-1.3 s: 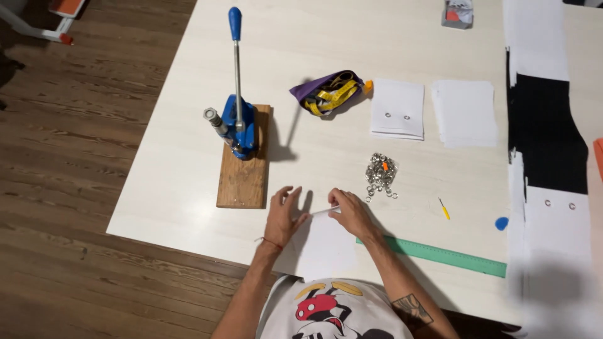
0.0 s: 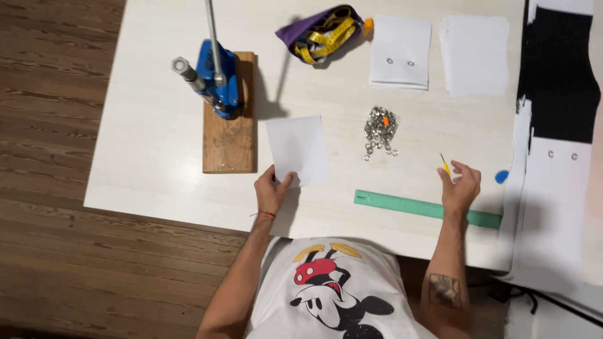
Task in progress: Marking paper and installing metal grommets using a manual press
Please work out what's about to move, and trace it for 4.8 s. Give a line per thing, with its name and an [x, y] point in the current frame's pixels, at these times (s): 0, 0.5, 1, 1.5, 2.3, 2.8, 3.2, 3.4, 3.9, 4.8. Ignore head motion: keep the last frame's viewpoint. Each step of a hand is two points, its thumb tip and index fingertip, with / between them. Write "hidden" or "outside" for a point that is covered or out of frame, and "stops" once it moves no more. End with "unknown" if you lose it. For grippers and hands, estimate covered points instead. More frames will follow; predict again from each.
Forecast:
white paper sheet: [298, 152] [308, 146] stops
yellow-handled seam ripper: [446, 167] [340, 155] [316, 158] [316, 157] [318, 153] [316, 153] [317, 160] [311, 161] stops
left hand: [291, 175]/[282, 172] [305, 173]/[297, 169] [303, 169]/[293, 168] [303, 169]/[293, 165] [305, 165]/[291, 156] [305, 166]/[291, 158] [305, 166]/[292, 160] [308, 165]/[295, 159] [307, 164]/[295, 160] [304, 163]/[294, 157]
right hand: [441, 169]/[453, 162] [341, 159]/[345, 154] [311, 166]/[313, 162] [311, 165]/[312, 162] [313, 163]/[310, 160] [310, 162]/[308, 159] [309, 169]/[310, 166] [307, 173]/[308, 171] stops

